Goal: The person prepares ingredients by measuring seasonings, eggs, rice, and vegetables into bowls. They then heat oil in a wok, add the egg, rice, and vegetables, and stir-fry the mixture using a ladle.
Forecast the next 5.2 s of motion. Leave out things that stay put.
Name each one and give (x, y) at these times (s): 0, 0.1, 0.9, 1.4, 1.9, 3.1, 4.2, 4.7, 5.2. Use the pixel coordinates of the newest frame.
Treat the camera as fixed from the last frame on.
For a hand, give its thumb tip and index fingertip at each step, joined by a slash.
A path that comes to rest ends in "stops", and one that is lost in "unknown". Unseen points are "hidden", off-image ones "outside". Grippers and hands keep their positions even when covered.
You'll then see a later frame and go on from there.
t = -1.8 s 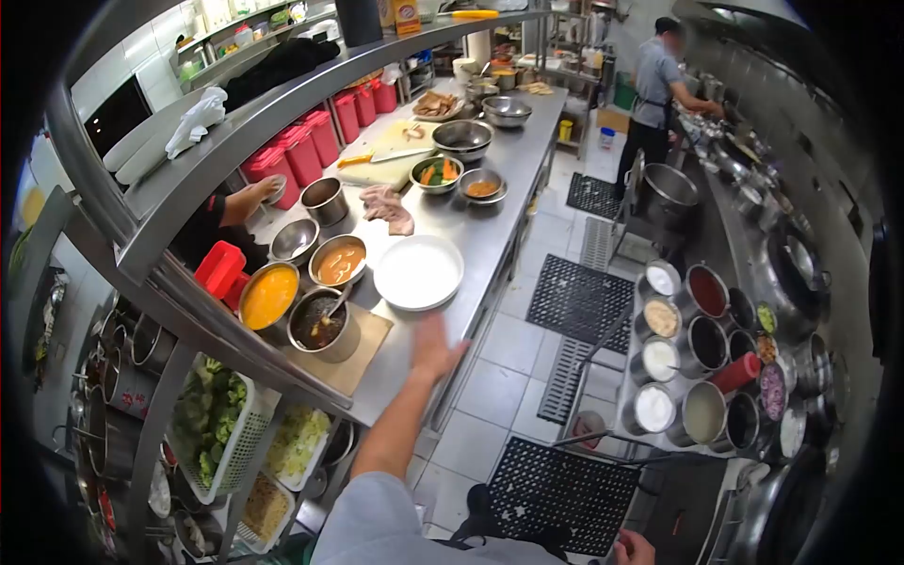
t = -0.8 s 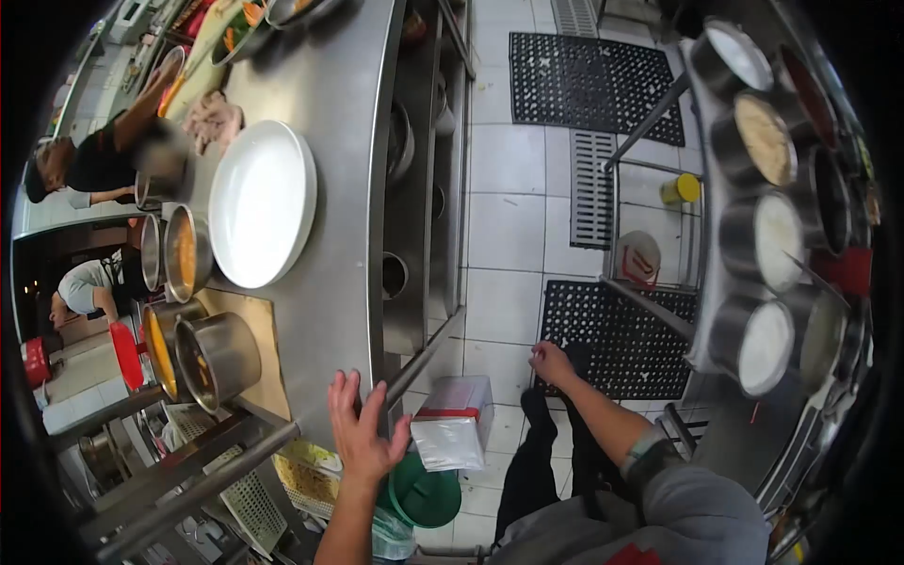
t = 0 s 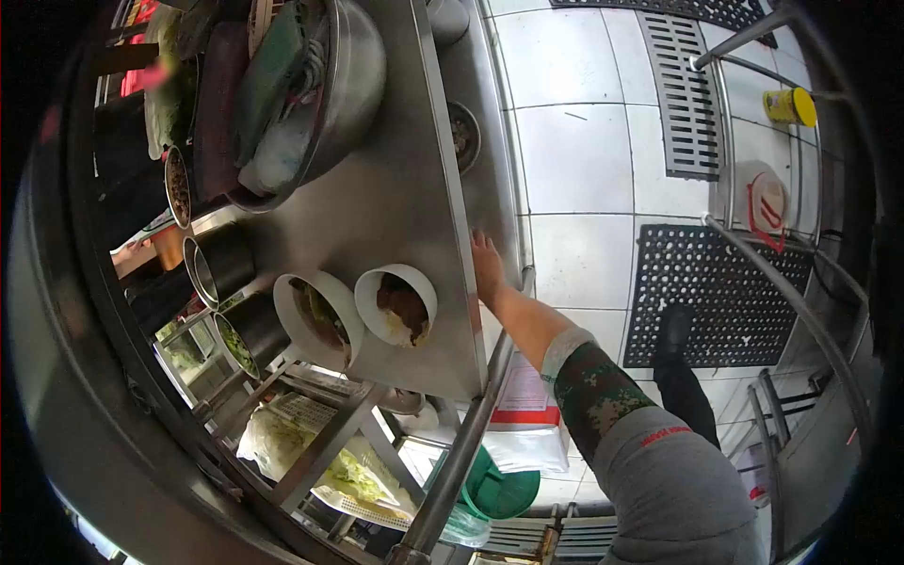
clear drinking glass: hidden hidden (616, 517) (552, 394) (547, 431) (564, 392) (580, 391) (579, 392) (580, 384)
glass water carafe: hidden hidden hidden hidden hidden (593, 374) (627, 382) (621, 390) (631, 381)

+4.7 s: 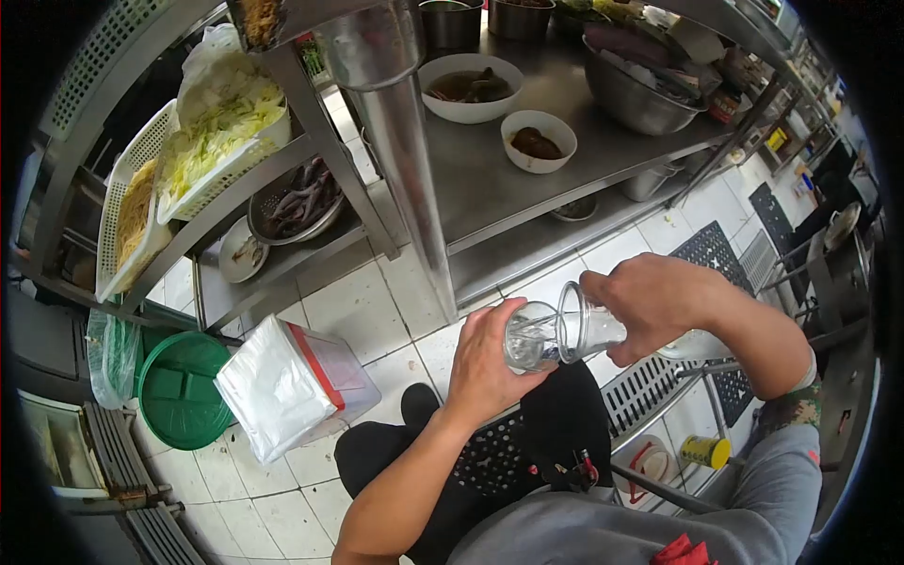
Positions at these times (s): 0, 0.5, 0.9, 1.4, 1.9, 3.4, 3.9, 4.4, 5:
clear drinking glass: (531, 339) (533, 338) (519, 330) (480, 345) (481, 472) hidden hidden hidden (703, 437)
glass water carafe: (624, 331) (632, 333) (616, 319) (555, 273) hidden hidden hidden hidden hidden
left hand: (547, 366)/(522, 300) (548, 368)/(520, 302) (540, 356)/(501, 296) (509, 367)/(459, 312) (531, 493)/(442, 410) unknown
right hand: (621, 349)/(608, 300) (624, 352)/(612, 301) (601, 344)/(598, 293) (517, 242)/(516, 210) (517, 192)/(529, 167) (562, 333)/(568, 319) (589, 304)/(584, 282) (613, 286)/(604, 249) (743, 449)/(788, 253)

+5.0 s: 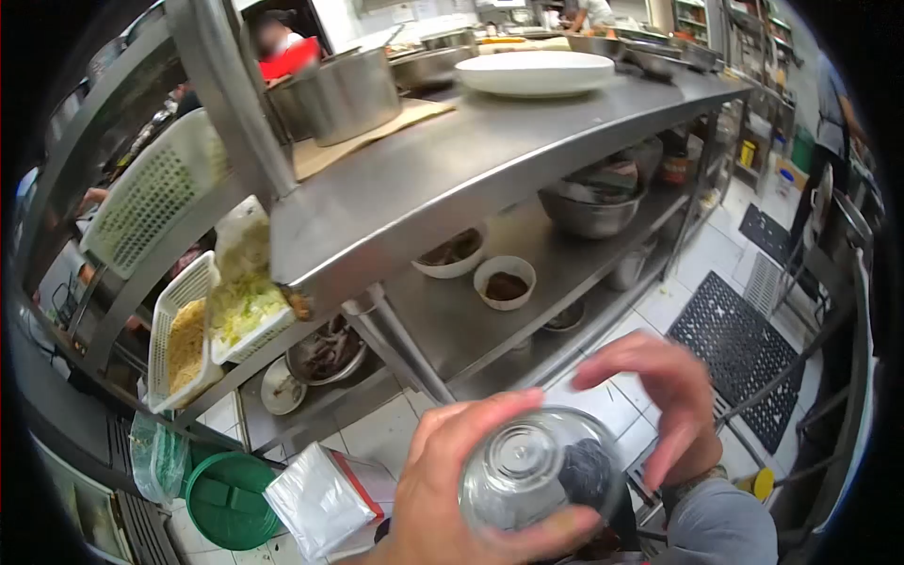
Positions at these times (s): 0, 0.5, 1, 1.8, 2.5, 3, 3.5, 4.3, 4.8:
clear drinking glass: (540, 477) (516, 411) hidden hidden hidden hidden hidden hidden hidden
left hand: (573, 505)/(510, 401) (527, 467)/(496, 420) (524, 485)/(517, 452) unknown
right hand: (631, 487)/(608, 354) (512, 425)/(521, 385) (491, 384)/(494, 380) unknown

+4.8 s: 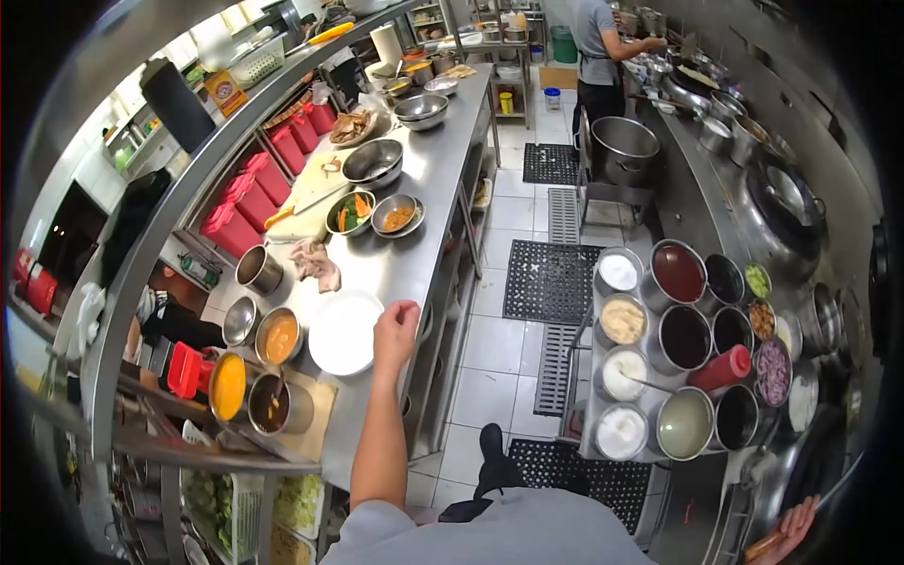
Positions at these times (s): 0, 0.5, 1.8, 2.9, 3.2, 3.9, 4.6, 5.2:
long steel ladle with wooden handle: hidden hidden (282, 315) (226, 291) (227, 288) (227, 286) (234, 294) (187, 333)
small steel bowl of orange minced bits: (395, 215) (398, 216) (340, 359) (347, 362) stops
small steel bowl of shredded lettuce: (403, 222) (401, 221) (344, 362) (352, 365) stops
left hand: (415, 309)/(415, 307) (390, 221)/(392, 232) (341, 384)/(336, 390) (335, 395)/(332, 401) (336, 395)/(331, 400) (342, 392)/(337, 397) (339, 387)/(332, 392) (336, 384)/(332, 388)

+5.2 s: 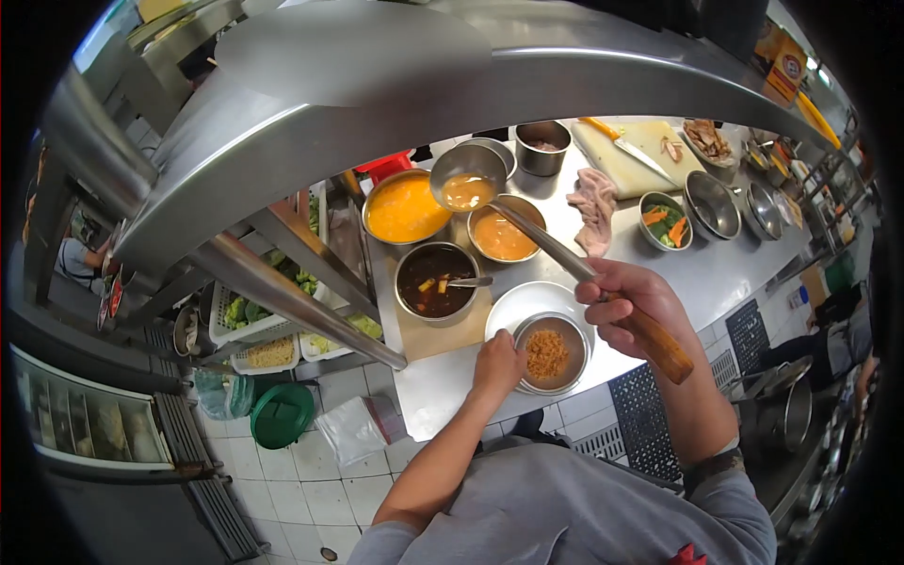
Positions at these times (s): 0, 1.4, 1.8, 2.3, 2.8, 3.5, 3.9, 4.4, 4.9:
long steel ladle with wooden handle: (544, 242) (474, 244) (474, 242) (478, 229) (497, 209) (496, 354) outside hidden hidden
small steel bowl of orange minced bits: (548, 353) (457, 402) (454, 397) (451, 391) (443, 315) (449, 215) (639, 366) outside hidden
left hand: (518, 351)/(510, 347) (427, 425)/(423, 433) (426, 422)/(422, 431) (428, 419)/(423, 427) (428, 348)/(424, 360) (439, 243)/(436, 250) (611, 384)/(601, 387) outside unknown
right hand: (602, 280)/(596, 270) (522, 259)/(522, 257) (516, 257)/(517, 262) (522, 232)/(522, 239) (539, 198)/(538, 204) (638, 450)/(577, 444) outside unknown

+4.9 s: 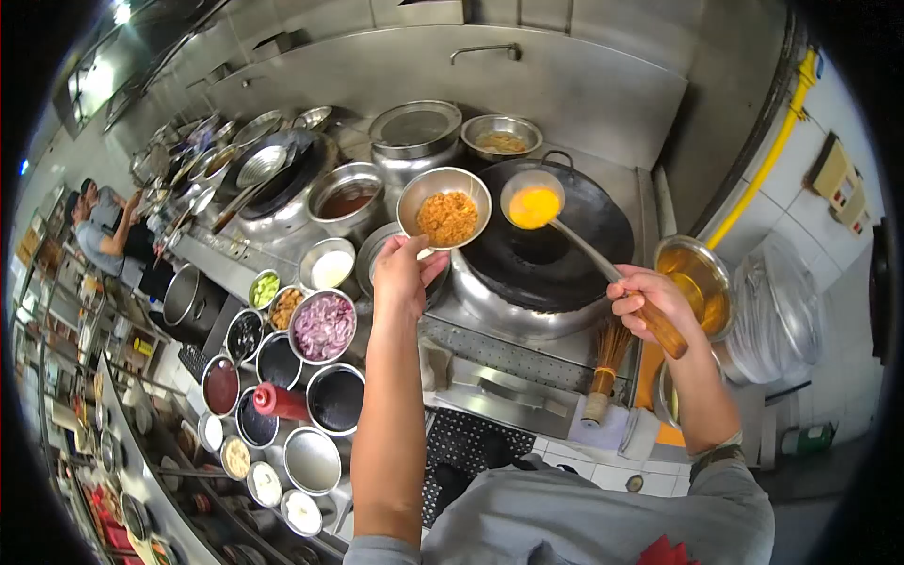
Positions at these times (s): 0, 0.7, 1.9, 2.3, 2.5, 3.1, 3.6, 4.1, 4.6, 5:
long steel ladle with wooden handle: (593, 257) (589, 267) (577, 281) (630, 279) (644, 275) (618, 272) (590, 279) (591, 278) (599, 270) (603, 262)
small steel bowl of orange minced bits: (444, 209) (414, 342) (416, 271) (521, 199) (554, 193) (472, 179) (198, 532) outside hidden hidden
left hand: (419, 238)/(412, 245) (396, 381)/(391, 388) (405, 301)/(398, 313) (486, 214)/(482, 216) (521, 202)/(519, 202) (449, 212)/(451, 211) (220, 542)/(222, 544) outside (357, 505)/(341, 479) (506, 397)/(499, 378)
right hand: (624, 284)/(614, 269) (598, 317)/(597, 287) (598, 338)/(598, 303) (663, 356)/(658, 310) (674, 347)/(670, 300) (648, 327)/(636, 293) (614, 304)/(610, 300) (629, 294)/(620, 290) (617, 327)/(616, 298) (635, 323)/(630, 294)

